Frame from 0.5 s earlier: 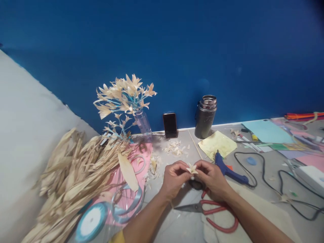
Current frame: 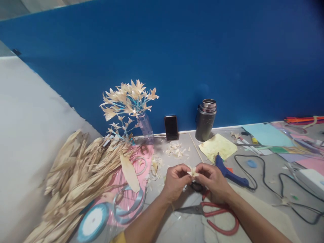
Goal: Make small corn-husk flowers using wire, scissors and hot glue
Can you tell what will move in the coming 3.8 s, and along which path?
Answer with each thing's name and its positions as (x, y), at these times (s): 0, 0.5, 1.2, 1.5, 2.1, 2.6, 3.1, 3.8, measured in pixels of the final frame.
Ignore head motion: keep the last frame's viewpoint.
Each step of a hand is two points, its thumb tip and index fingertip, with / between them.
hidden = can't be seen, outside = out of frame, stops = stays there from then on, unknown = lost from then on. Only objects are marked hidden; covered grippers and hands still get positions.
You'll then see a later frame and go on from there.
left hand: (198, 177)/(191, 176) (201, 180)/(194, 180) (198, 182)/(193, 182) (197, 180)/(193, 181) (190, 175)/(192, 178) (193, 177)/(195, 174) (192, 174)/(197, 176) (192, 174)/(194, 177)
right hand: (193, 175)/(197, 177) (196, 172)/(197, 176) (195, 176)/(198, 177) (195, 174)/(197, 177) (197, 170)/(198, 175) (195, 170)/(200, 175) stops

